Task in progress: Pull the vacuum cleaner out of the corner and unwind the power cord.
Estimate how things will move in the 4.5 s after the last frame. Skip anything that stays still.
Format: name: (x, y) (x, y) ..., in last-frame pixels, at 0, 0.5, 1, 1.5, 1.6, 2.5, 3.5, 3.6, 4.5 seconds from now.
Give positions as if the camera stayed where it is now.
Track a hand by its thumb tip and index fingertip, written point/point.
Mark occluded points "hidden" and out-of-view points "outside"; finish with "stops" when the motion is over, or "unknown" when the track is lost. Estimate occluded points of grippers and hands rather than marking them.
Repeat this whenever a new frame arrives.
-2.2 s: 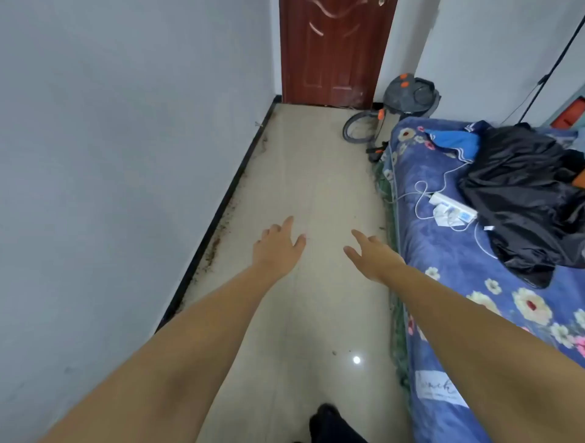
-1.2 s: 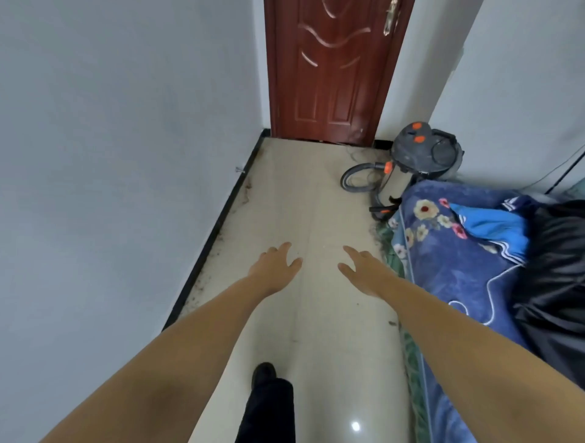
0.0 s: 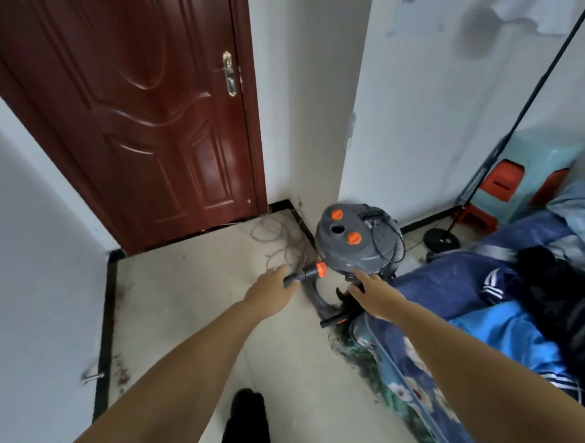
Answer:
gray canister vacuum cleaner: (355, 242) (355, 242) (354, 239) (358, 253) (356, 254) (323, 279) (295, 355) (294, 370) outside
left hand: (295, 280)/(287, 266) (315, 222)/(315, 219) (337, 203)/(339, 199) (348, 215)/(351, 212) (347, 216)/(350, 213) (309, 247)/(310, 241) (271, 345)/(262, 332) (270, 362)/(260, 348) outside
right hand: (350, 286)/(353, 268) (354, 242)/(356, 246) (371, 215)/(372, 225) (375, 220)/(375, 234) (375, 220)/(372, 235) (339, 243)/(337, 259) (298, 314)/(302, 332) (298, 328)/(301, 345) outside

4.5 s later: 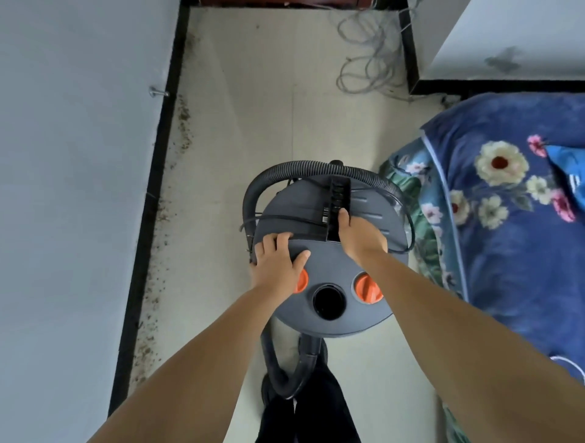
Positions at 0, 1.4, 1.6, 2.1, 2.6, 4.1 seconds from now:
gray canister vacuum cleaner: (327, 256) outside outside outside stops
black power cord with plug: (292, 218) (292, 218) (292, 218) (305, 433) (32, 424) (235, 260)
ribbed vacuum hose with black and orange nozzle: (306, 168) (306, 168) (306, 168) (306, 168) (248, 386) outside
left hand: (304, 248)/(288, 232) outside outside outside outside outside
right hand: (344, 207)/(343, 233) outside outside outside outside (64, 355)/(79, 359)

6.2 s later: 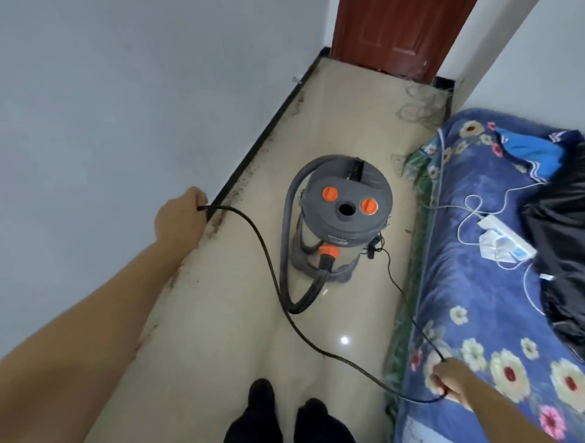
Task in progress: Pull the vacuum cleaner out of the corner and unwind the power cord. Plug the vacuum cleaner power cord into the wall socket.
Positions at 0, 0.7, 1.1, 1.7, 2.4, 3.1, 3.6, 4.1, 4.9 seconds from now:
black power cord with plug: (297, 329) (216, 352) (114, 378) (68, 387) (110, 391) (85, 391) (80, 384) (84, 382) (262, 375)
left hand: (195, 204)/(202, 205) (280, 393)/(268, 402) outside/(156, 408) (57, 402)/(70, 399) (119, 388)/(129, 386) (45, 379)/(3, 388) (44, 382)/(2, 387) (43, 389)/(4, 386) (75, 344)/(83, 349)
right hand: (437, 363)/(434, 372) (197, 331)/(221, 329) (83, 313)/(59, 322) (14, 339)/(18, 353) (62, 368)/(62, 381) (47, 372)/(47, 385) (41, 369)/(43, 380) (42, 371)/(46, 384) (125, 315)/(127, 322)

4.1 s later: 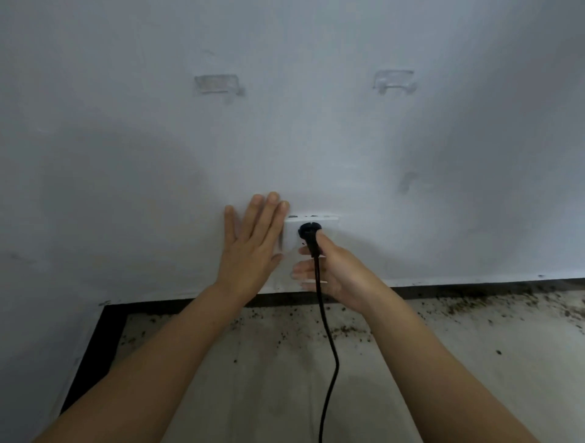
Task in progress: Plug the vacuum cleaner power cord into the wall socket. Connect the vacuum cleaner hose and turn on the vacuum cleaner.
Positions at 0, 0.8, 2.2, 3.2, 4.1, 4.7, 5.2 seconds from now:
black power cord with plug: (324, 315) outside stops

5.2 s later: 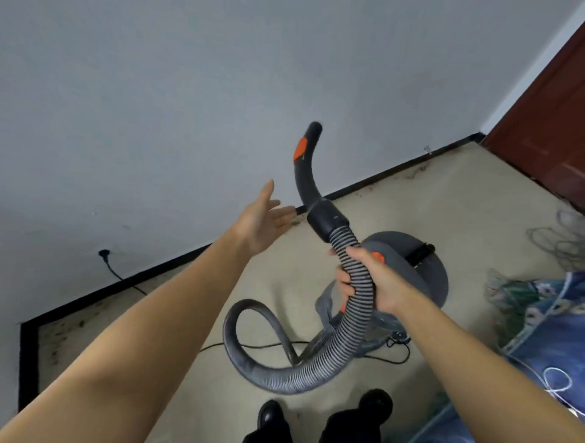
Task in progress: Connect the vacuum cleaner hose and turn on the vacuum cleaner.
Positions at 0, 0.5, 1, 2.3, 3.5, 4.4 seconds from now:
ribbed vacuum hose with black and orange nozzle: (356, 292) (339, 287) (349, 315) (381, 334) (326, 295) (317, 270)
left hand: (273, 183)/(281, 206) (287, 191)/(292, 206) (334, 224)/(333, 237) (368, 279)/(368, 290) (340, 262)/(338, 274) (342, 291)/(314, 278)
right hand: (337, 252)/(327, 259) (332, 310)/(332, 309) (343, 354)/(346, 352) (406, 290)/(413, 305) (371, 261)/(364, 264) (301, 212)/(302, 215)

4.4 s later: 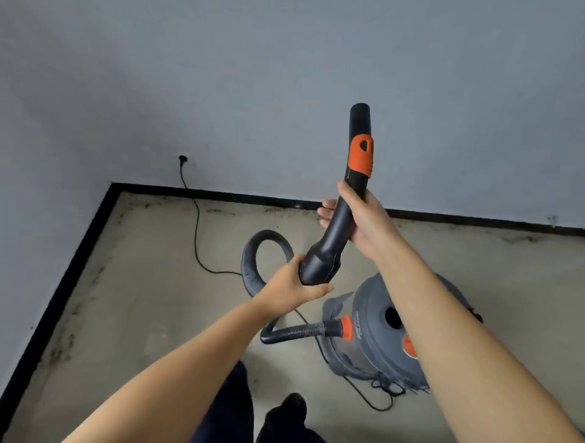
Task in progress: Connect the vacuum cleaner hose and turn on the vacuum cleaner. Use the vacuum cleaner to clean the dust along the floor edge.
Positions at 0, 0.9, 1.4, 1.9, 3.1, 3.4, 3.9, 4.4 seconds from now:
ribbed vacuum hose with black and orange nozzle: (324, 256) (18, 290) (94, 318) (127, 347) (123, 388) (118, 393) (124, 368) (122, 358)
left hand: (332, 287)/(316, 261) (47, 304)/(38, 313) (118, 324)/(114, 327) (146, 343)/(143, 345) (134, 375)/(133, 376) (127, 380)/(128, 381) (137, 362)/(137, 364) (133, 352)/(135, 354)
right hand: (333, 185)/(334, 191) outside (62, 311)/(70, 308) (102, 352)/(103, 349) (93, 407)/(93, 403) (84, 415)/(87, 410) (97, 374)/(97, 370) (94, 365)/(96, 361)

